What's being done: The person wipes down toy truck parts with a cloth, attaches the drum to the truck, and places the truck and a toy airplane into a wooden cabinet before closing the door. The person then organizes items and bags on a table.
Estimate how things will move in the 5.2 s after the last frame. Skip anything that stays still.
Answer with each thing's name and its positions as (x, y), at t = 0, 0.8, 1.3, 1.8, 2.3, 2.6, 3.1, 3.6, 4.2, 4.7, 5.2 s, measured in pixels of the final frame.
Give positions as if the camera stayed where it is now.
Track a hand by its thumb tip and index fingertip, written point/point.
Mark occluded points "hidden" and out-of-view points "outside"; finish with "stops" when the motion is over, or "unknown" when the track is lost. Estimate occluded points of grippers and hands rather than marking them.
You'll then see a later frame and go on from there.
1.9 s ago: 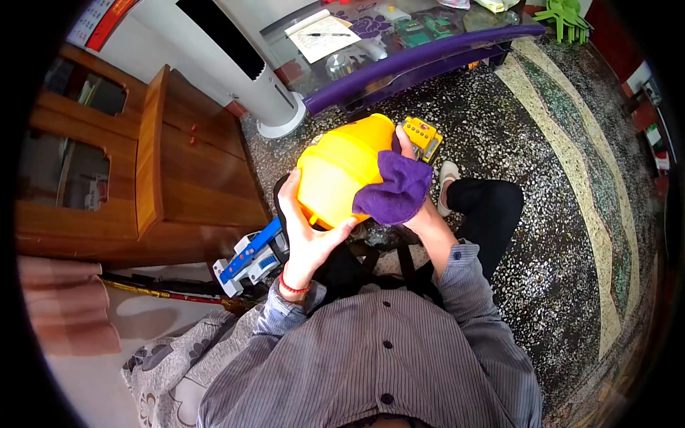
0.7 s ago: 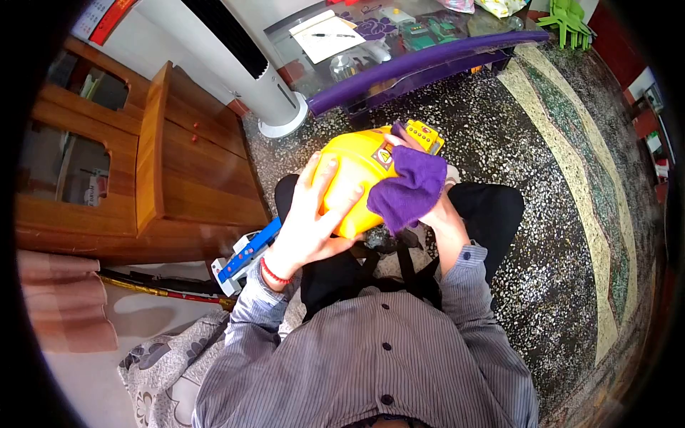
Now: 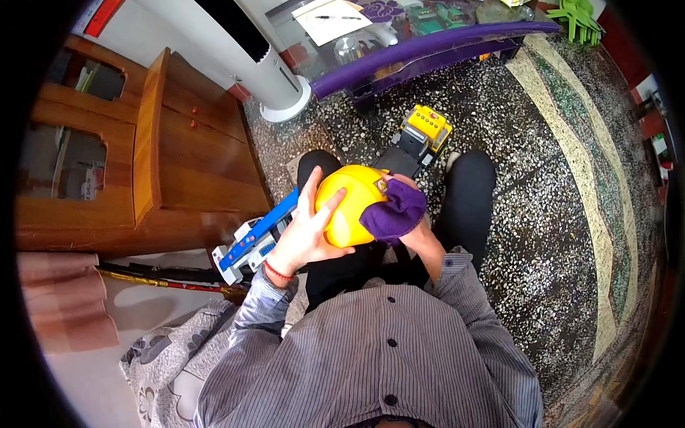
yellow toy mixer drum: (352, 202) (369, 208) (367, 212) (371, 216) (369, 210) (372, 210) (376, 212) (377, 216) (373, 215) (374, 209) (379, 213)
purple cloth: (395, 211) (407, 210) (388, 221) (391, 205) (417, 194) (419, 217) (399, 173) (392, 174) (395, 211) (388, 225) (427, 206)
left hand: (349, 250)/(345, 189) (372, 250)/(356, 193) (377, 253)/(346, 191) (380, 256)/(352, 203) (355, 254)/(358, 194) (368, 255)/(339, 195) (393, 251)/(349, 202) (390, 255)/(354, 210) (389, 258)/(362, 210) (388, 259)/(361, 214) (392, 258)/(351, 205)
right hand: (371, 212)/(385, 183) (393, 201)/(402, 182) (381, 206)/(389, 171) (382, 200)/(382, 176) (396, 194)/(400, 177) (398, 216)/(406, 188) (385, 175)/(401, 147) (382, 179)/(388, 160) (389, 203)/(385, 181) (384, 222)/(378, 200) (414, 200)/(421, 177)

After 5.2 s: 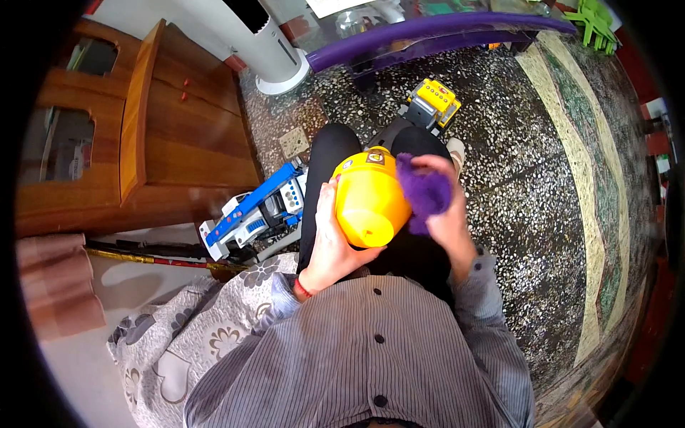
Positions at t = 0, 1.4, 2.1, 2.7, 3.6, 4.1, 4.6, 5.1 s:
yellow toy mixer drum: (371, 197) (370, 192) (343, 214) (344, 217) (349, 207) (356, 187) (365, 183) (366, 184)
purple cloth: (424, 194) (375, 151) (375, 212) (354, 184) (348, 156) (383, 213) (385, 163) (412, 171)
left hand: (382, 245)/(341, 187) (385, 236)/(342, 196) (363, 257)/(310, 206) (346, 251)/(307, 201) (329, 214)/(311, 178) (333, 153)/(341, 157) (338, 144)/(348, 149) (339, 143)/(347, 146)
right hand: (410, 186)/(419, 163) (368, 154)/(362, 135) (365, 209)/(360, 168) (355, 191)/(337, 169) (351, 165)/(337, 154) (385, 203)/(375, 154) (377, 166)/(385, 140) (381, 137)/(377, 127)

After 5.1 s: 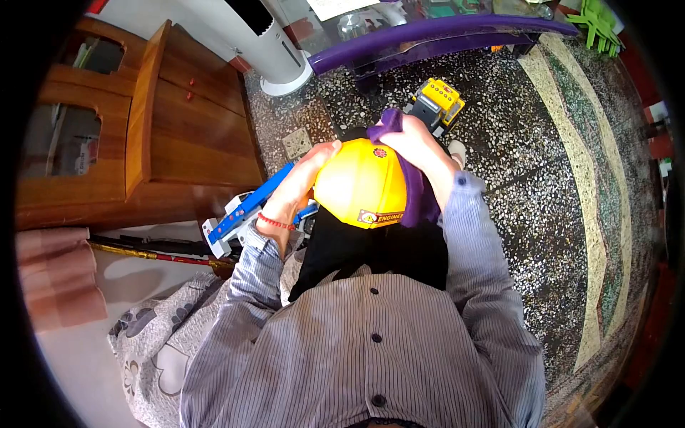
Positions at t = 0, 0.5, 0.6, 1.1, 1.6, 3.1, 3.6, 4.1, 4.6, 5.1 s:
yellow toy mixer drum: (362, 184) (363, 182) (366, 183) (369, 188) (374, 187) (403, 168) (409, 151) (412, 144) (412, 130) (415, 119)
purple cloth: (408, 171) (393, 184) (396, 175) (414, 179) (410, 171) (418, 122) (446, 158) (453, 134) (438, 201) (419, 162)
left hand: (335, 144)/(344, 146) (349, 131)/(363, 146) (348, 135)/(359, 146) (343, 144)/(351, 148) (359, 138)/(359, 136) (372, 102)/(378, 91) (384, 102)/(395, 101) (389, 93)/(390, 103) (379, 80)/(380, 82) (412, 114)/(413, 88)
right hand: (377, 138)/(375, 128) (383, 181)/(394, 144) (383, 177)/(394, 144) (387, 143)/(389, 137) (388, 135)/(393, 135) (407, 117)/(406, 108) (385, 157)/(382, 126) (450, 136)/(460, 127) (438, 192)/(450, 177) (419, 161)/(427, 134)

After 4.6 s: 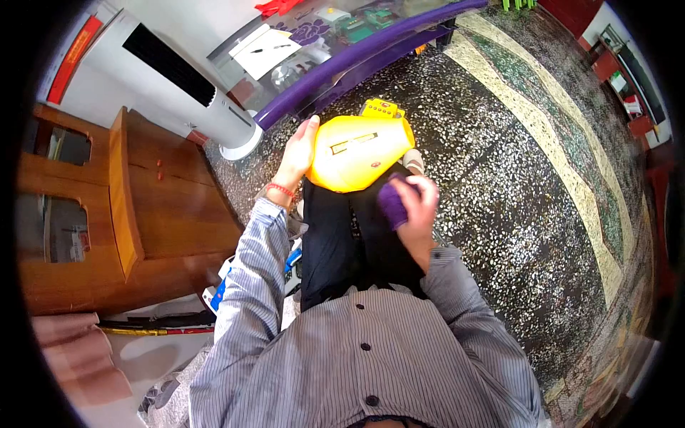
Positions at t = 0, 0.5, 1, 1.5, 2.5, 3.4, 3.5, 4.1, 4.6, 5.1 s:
yellow toy mixer drum: (356, 152) (351, 142) (352, 139) (345, 137) (316, 188) (322, 209) (320, 207) (332, 221) (318, 220) (334, 236)
purple cloth: (393, 203) (364, 176) (366, 177) (387, 172) (344, 176) (344, 205) (341, 208) (336, 163) (380, 156) (337, 188)
left hand: (313, 119)/(317, 120) (347, 138)/(342, 116) (343, 135)/(337, 116) (321, 119)/(327, 111) (293, 154)/(301, 155) (317, 168)/(323, 170) (317, 168)/(324, 171) (301, 167)/(324, 171) (303, 175)/(330, 169) (304, 186)/(331, 177)
right hand: (391, 196)/(396, 179) (365, 175)/(362, 149) (362, 168)/(353, 153) (385, 164)/(389, 151) (330, 177)/(330, 140) (334, 205)/(328, 158) (330, 203)/(327, 155) (329, 163)/(335, 148) (361, 133)/(356, 116) (334, 201)/(327, 154)

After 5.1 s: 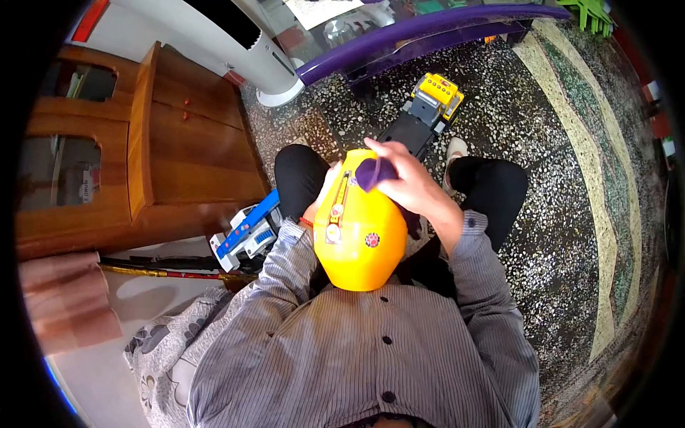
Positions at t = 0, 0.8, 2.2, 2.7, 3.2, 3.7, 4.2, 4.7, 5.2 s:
yellow toy mixer drum: (360, 224) (365, 224) (360, 235) (346, 226) (360, 214) (362, 235) (377, 145) (410, 104) (402, 106)
purple cloth: (376, 173) (373, 186) (392, 215) (427, 172) (404, 185) (400, 208) (422, 211) (428, 152) (420, 156)
left hand: (340, 160)/(372, 158) (354, 158)/(382, 158) (346, 167)/(383, 165) (330, 187)/(369, 178) (330, 160)/(360, 163) (342, 184)/(354, 181) (328, 100)/(358, 106) (395, 81)/(387, 82) (395, 85)/(392, 87)
right hand: (370, 187)/(373, 131) (369, 188)/(380, 136) (344, 240)/(335, 181) (432, 122)/(417, 132) (388, 180)/(393, 170) (326, 198)/(325, 183) (415, 164)/(407, 156) (432, 114)/(422, 122) (421, 116)/(418, 121)

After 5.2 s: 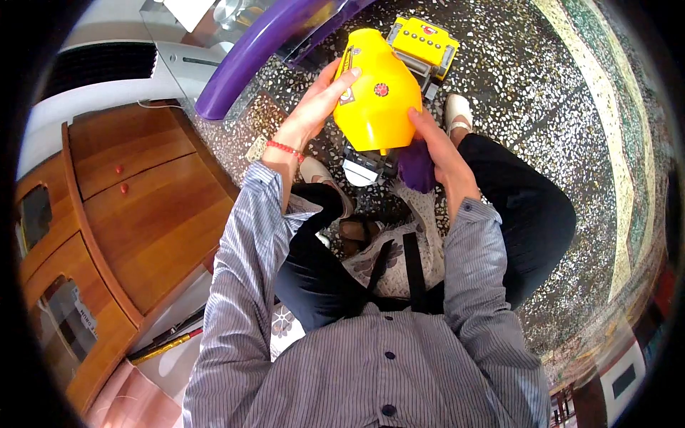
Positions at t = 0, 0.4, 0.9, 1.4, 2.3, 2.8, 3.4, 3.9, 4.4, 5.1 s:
yellow toy mixer drum: (376, 93) (377, 100) (373, 110) (377, 101) (379, 122) (375, 124) (367, 138) (369, 146) (387, 112) (392, 101)
purple cloth: (416, 167) (413, 168) (408, 169) (414, 166) (406, 173) (396, 170) (392, 184) (388, 197) (415, 155) (416, 144)
left hand: (355, 69)/(351, 61) (366, 92)/(357, 63) (364, 92)/(351, 81) (364, 103)/(345, 63) (361, 176)/(361, 125) (360, 166)/(338, 107) (354, 175)/(337, 110) (355, 175)/(336, 123) (366, 186)/(359, 152) (361, 178)/(359, 157)
right hand: (410, 109)/(404, 104) (398, 133)/(400, 114) (398, 131)/(398, 121) (403, 143)/(413, 105) (408, 120)/(400, 121) (376, 140)/(408, 108) (365, 167)/(407, 124) (367, 163)/(406, 129) (395, 123)/(419, 95) (409, 108)/(422, 84)

